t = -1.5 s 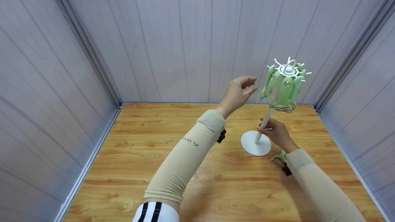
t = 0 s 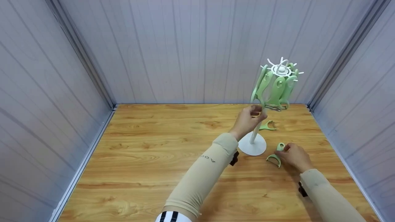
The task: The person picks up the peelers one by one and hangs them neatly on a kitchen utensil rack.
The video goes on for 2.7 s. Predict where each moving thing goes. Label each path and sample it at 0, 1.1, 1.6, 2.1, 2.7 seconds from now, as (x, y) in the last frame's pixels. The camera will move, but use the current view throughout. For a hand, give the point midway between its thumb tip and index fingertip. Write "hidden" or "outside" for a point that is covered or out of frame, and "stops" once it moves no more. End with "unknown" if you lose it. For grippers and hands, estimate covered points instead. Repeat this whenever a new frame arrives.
light green Y-shaped peeler: (277, 154) (279, 154) (282, 137) (294, 109) (303, 82)
right hand: (277, 152) (276, 157) (280, 136) (292, 110) (300, 81)

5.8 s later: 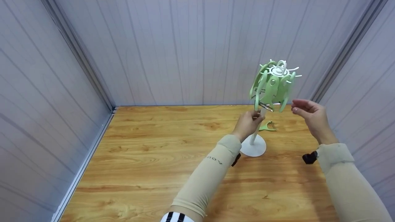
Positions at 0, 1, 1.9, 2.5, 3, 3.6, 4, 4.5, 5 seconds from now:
light green Y-shaped peeler: (267, 127) (267, 127) (264, 130) (265, 136) (267, 138) (270, 137) (274, 132) (285, 124) (292, 114)
right hand: (289, 104) (263, 123) (262, 132) (266, 138) (269, 140) (270, 141) (271, 131) (280, 122) (287, 111)

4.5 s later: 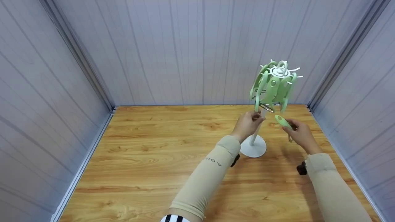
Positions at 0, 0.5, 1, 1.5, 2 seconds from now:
light green Y-shaped peeler: (286, 125) (293, 115) (299, 104) (307, 88) (309, 79)
right hand: (281, 122) (288, 111) (295, 100) (302, 85) (304, 77)

